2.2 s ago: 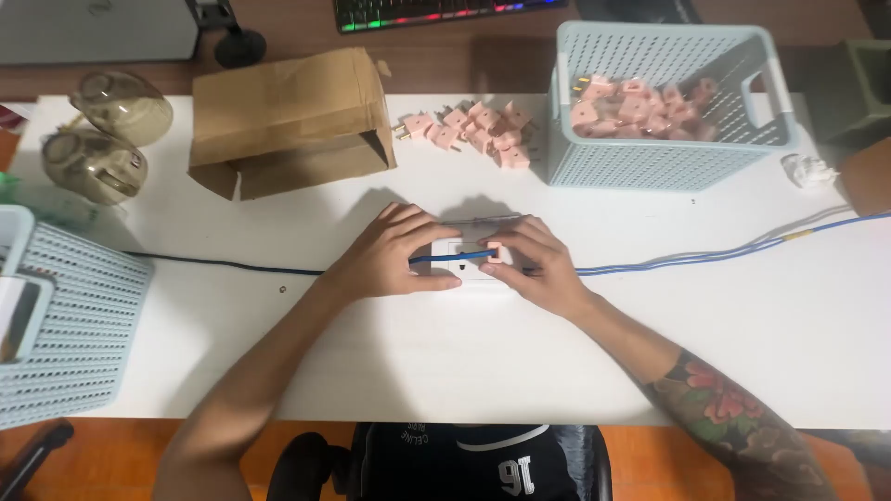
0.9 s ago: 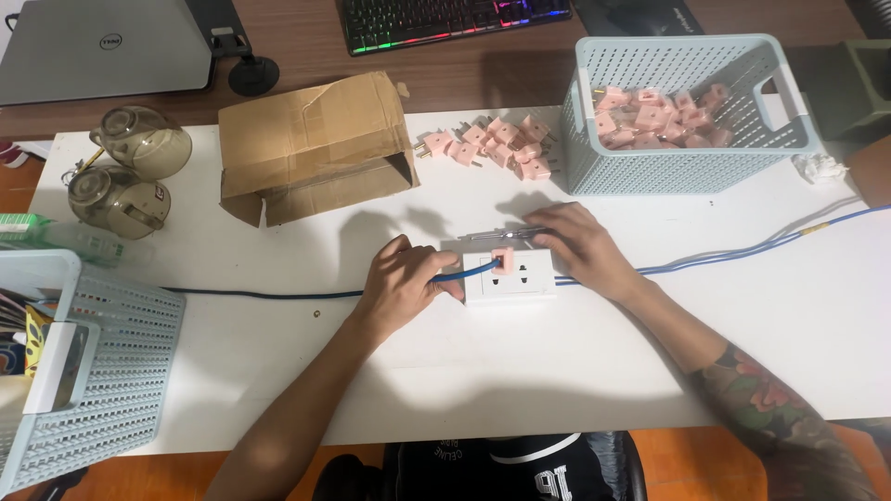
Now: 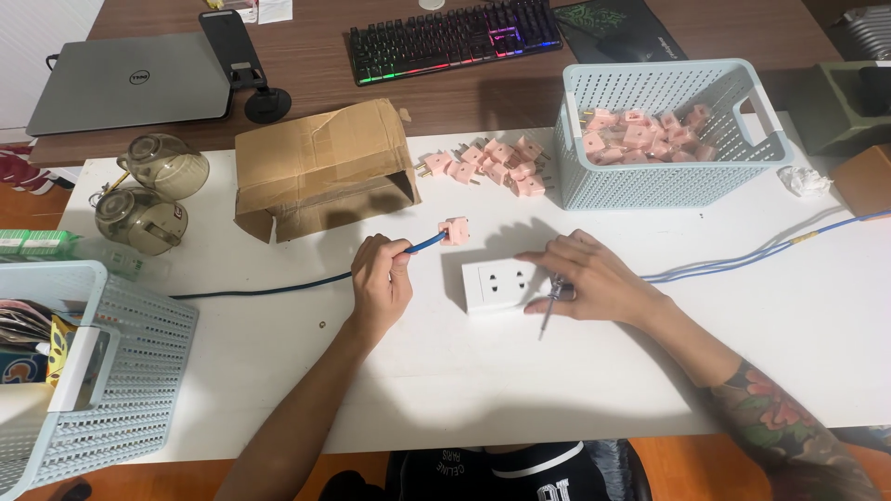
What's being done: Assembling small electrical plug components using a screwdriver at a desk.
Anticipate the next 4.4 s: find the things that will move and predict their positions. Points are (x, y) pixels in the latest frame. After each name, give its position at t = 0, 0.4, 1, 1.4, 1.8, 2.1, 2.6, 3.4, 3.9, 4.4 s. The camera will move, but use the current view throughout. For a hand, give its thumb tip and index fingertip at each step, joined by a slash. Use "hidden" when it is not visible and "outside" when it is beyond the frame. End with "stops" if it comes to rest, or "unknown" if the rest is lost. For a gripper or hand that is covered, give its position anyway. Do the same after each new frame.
white power socket box: (507, 284) (509, 221) stops
pink plug body: (455, 231) (473, 246) (507, 274) (498, 277) (489, 269) (486, 271) (488, 272) (486, 274) (490, 281) (490, 292)
dark blue cable: (306, 285) (317, 283) (322, 283) (327, 281) (327, 280) (326, 281) (324, 282) (316, 276) stops
clear-handled screwdriver: (551, 301) (547, 268) (538, 278) (518, 311) (533, 287) (525, 242) (538, 227) (530, 251) (534, 250) (524, 264)
left hand: (403, 254)/(415, 248) (426, 261)/(433, 259) (459, 274)/(453, 273) (484, 285)/(498, 254) (478, 276)/(493, 250) (479, 278)/(491, 259) (480, 286)/(478, 276) (476, 277)/(482, 261) (491, 302)/(494, 286) (496, 304)/(489, 286)
right hand: (524, 317)/(522, 258) (533, 247)/(541, 222) (505, 277)/(494, 260) (493, 288)/(493, 263) (508, 270)/(512, 244) (525, 256)/(521, 223) (535, 237)/(550, 221) (539, 254)/(541, 221) (540, 256)/(544, 222) (526, 270)/(529, 233)

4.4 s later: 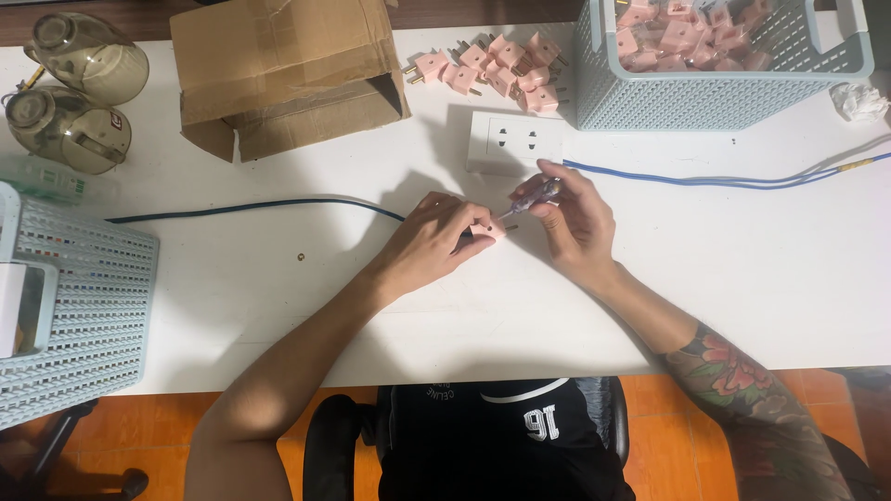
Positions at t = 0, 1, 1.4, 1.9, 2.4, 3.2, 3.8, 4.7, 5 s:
pink plug body: (489, 230) (483, 233) (483, 233) (489, 235) (502, 238) stops
clear-handled screwdriver: (530, 199) (511, 213) (511, 212) (501, 217) (522, 219) (519, 224) stops
left hand: (495, 243)/(489, 223) (492, 244)/(483, 222) (492, 244)/(482, 222) (496, 252)/(486, 224) (507, 262)/(496, 220) stops
right hand: (533, 207)/(540, 163) (511, 220)/(513, 188) (510, 221)/(515, 189) (505, 219)/(495, 187) (524, 215)/(513, 186) (513, 233)/(503, 200) (519, 233)/(506, 203) (522, 231)/(509, 206) (526, 231)/(516, 208)

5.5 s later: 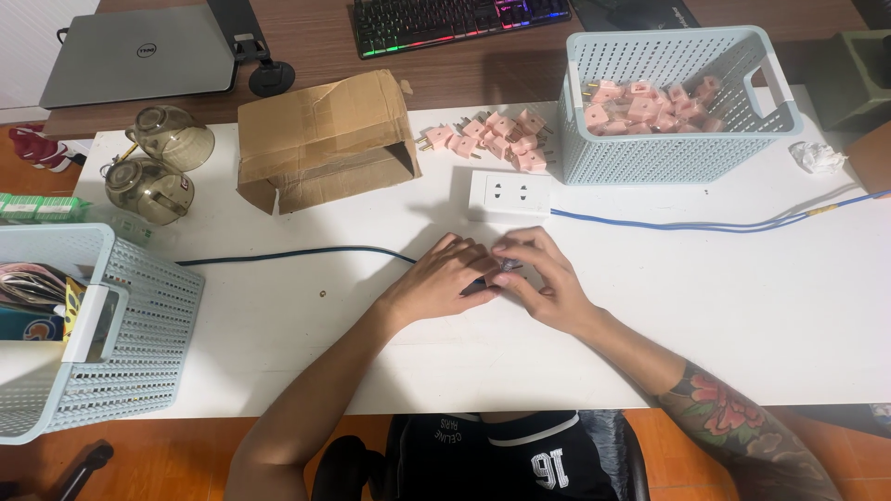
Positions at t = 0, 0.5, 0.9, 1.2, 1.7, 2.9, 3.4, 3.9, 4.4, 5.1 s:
pink plug body: (496, 280) (499, 276) (498, 264) (482, 248) (448, 216) (483, 254) (494, 264) stops
dark blue cable: (326, 249) (329, 248) (328, 249) (322, 250) (306, 246) (323, 256) (330, 258) (329, 258) stops
clear-handled screwdriver: (508, 266) (521, 260) (567, 239) (552, 264) (546, 266) (543, 265) (546, 264) (543, 264) (558, 254) (532, 218)
pink plug cover: hidden hidden hidden hidden hidden hidden (495, 263) (495, 265) (508, 244) (501, 244)
left hand: (499, 295)/(493, 276) (497, 292)/(490, 275) (492, 259)/(501, 245) (470, 238)/(480, 226) (431, 205)/(443, 202) (469, 238)/(480, 235) (487, 271)/(493, 247) (487, 282)/(494, 245) (493, 280)/(494, 246) (498, 281)/(496, 260)
right hand: (500, 276)/(494, 247) (519, 268)/(517, 239) (550, 238)/(564, 206) (538, 250)/(523, 255) (506, 285)/(491, 283) (492, 272)/(493, 243) (501, 280)/(505, 257) (504, 283)/(507, 260) (509, 257)/(531, 252) (530, 233)/(526, 209)

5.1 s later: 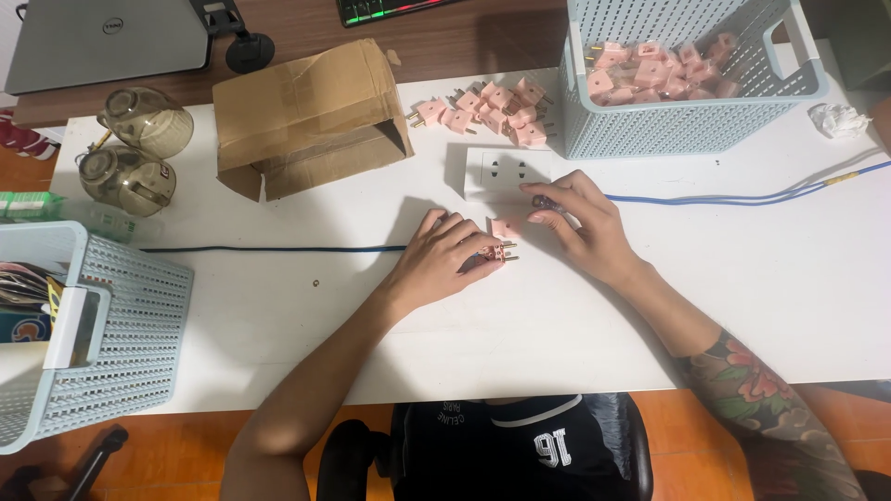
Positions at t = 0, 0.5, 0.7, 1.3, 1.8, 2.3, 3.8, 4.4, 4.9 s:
clear-handled screwdriver: (535, 199) (543, 208) (531, 219) (519, 231) (510, 235) (509, 236) (513, 235) (538, 217) (529, 219)
small pink cable clamp: hidden hidden hidden hidden hidden hidden hidden (486, 250) (456, 222)
left hand: (499, 266)/(497, 244) (501, 268)/(498, 246) (504, 266)/(500, 246) (502, 265)/(491, 249) (503, 263)/(488, 250) (498, 262)/(481, 256) (500, 262)/(484, 253) (497, 257)/(497, 234) (451, 234)/(458, 217)
right hand: (532, 215)/(527, 190) (563, 201)/(552, 174) (546, 216)/(534, 191) (524, 237)/(524, 207) (524, 232)/(514, 211) (510, 239)/(506, 215) (508, 242)/(510, 212) (541, 223)/(552, 185) (528, 222)/(534, 189)

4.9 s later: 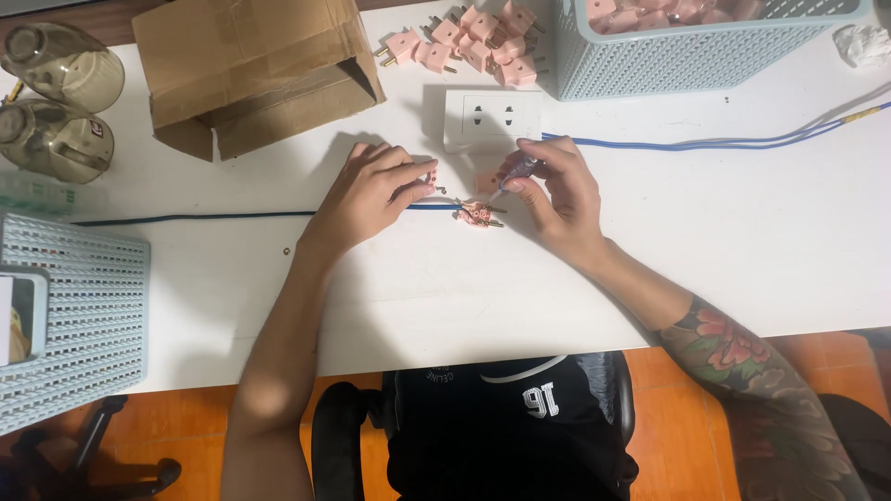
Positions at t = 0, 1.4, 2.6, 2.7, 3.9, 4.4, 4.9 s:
clear-handled screwdriver: (515, 174) (494, 188) stops
left hand: (430, 192)/(437, 171) (473, 228)/(470, 226) stops
right hand: (515, 177)/(521, 139) (505, 185)/(492, 157) (506, 192)/(497, 166) (509, 190)/(492, 163) (508, 195)/(498, 172) (505, 197)/(494, 176) (507, 197)/(494, 164)

